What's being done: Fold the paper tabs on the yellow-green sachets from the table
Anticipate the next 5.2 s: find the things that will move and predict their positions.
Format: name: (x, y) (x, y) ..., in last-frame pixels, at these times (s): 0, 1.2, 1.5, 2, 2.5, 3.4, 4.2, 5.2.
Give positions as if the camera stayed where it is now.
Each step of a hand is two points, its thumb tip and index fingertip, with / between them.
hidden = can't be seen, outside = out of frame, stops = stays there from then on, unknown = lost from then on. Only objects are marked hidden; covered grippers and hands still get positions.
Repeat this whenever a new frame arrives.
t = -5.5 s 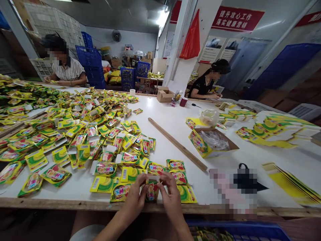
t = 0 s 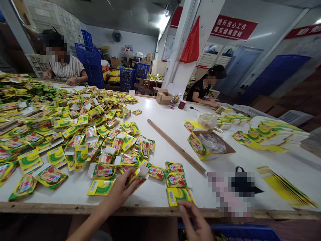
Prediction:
yellow-green sachet: (138, 176) (132, 193) (131, 194) (201, 230) hidden hidden hidden hidden
yellow-green sachet: (176, 180) (176, 180) (176, 180) (176, 180) (174, 179) (132, 193) (132, 193) hidden
left hand: (139, 181)/(140, 172) (131, 184)/(132, 181) (130, 185)/(132, 181) (129, 189)/(131, 184) (130, 191)/(133, 190) (132, 184)/(133, 176) (132, 182)/(135, 181) (128, 187)/(131, 185)
right hand: (180, 208)/(178, 203) (136, 184)/(136, 182) (138, 184)/(136, 184) (200, 212)/(199, 210) (181, 178)/(184, 182) (140, 181)/(140, 179) (139, 183)/(137, 181) (160, 181)/(157, 171)

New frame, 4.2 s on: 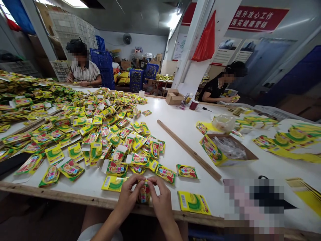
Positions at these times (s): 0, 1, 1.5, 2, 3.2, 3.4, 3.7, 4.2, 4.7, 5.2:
yellow-green sachet: (166, 174) (165, 174) (145, 185) (147, 189) (144, 193) (145, 191) (146, 190) (146, 191) hidden hidden
yellow-green sachet: (194, 203) (194, 203) (194, 203) (194, 203) (194, 203) (194, 203) (194, 203) (194, 203) (191, 202) (151, 189)
left hand: (144, 181)/(146, 180) (140, 185)/(142, 184) (147, 188)/(146, 169) (145, 190)/(145, 175) (146, 181)/(149, 179) (147, 178)/(149, 176) (147, 177)/(150, 178) (146, 185)/(149, 181) (145, 187)/(147, 184) (155, 191)/(154, 177)
right hand: (150, 182)/(148, 180) (171, 182)/(167, 172) (157, 194)/(146, 182) (153, 184)/(153, 180) (149, 180)/(149, 179) (150, 179)/(149, 179) (150, 177)/(149, 179) (150, 184)/(148, 182) (204, 203)/(210, 208) (167, 183)/(166, 187)

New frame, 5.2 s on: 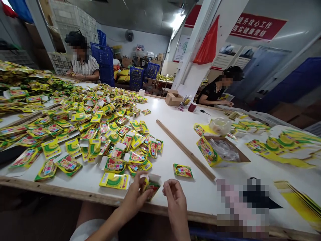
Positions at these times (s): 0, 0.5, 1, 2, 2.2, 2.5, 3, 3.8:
yellow-green sachet: (149, 186) (148, 188) (146, 190) (145, 190) (145, 190) (155, 191) hidden hidden
yellow-green sachet: (183, 171) (183, 171) (183, 171) (183, 171) (183, 171) (183, 171) (183, 170) (148, 190)
left hand: (152, 189)/(152, 175) (146, 184)/(149, 177) (145, 184)/(147, 179) (147, 175)/(147, 177) (144, 181)/(147, 180) (147, 185)/(144, 170) (143, 183)/(144, 183) (147, 185)/(150, 182)
right hand: (164, 181)/(164, 185) (155, 183)/(156, 180) (151, 181)/(149, 179) (151, 180)/(150, 178) (152, 180)/(149, 180) (166, 186)/(162, 186) (187, 170)/(190, 174) (155, 182)/(153, 183)

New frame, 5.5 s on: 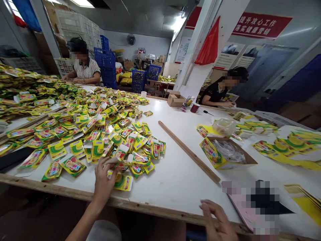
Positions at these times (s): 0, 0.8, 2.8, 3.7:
yellow-green sachet: (111, 167) (148, 190) hidden hidden
yellow-green sachet: (123, 182) (123, 182) (128, 177) (133, 183)
left hand: (118, 167)/(117, 167) (145, 183)/(147, 180) (129, 186)/(132, 173) (133, 179)/(135, 175)
right hand: (195, 203)/(194, 203) (155, 183)/(153, 183) unknown

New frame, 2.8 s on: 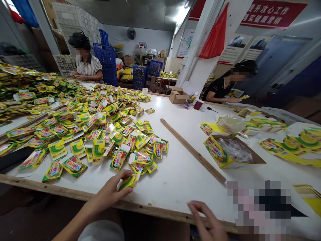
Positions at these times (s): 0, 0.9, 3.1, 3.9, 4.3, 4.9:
yellow-green sachet: (129, 181) (135, 188) hidden hidden hidden hidden
yellow-green sachet: (119, 159) (119, 159) (124, 174) (124, 186) (122, 189) (124, 189)
left hand: (130, 188)/(134, 174) (135, 180)/(138, 176) (126, 171)/(123, 163) (129, 175)/(131, 169) (131, 178)/(133, 176) (130, 178)/(132, 178)

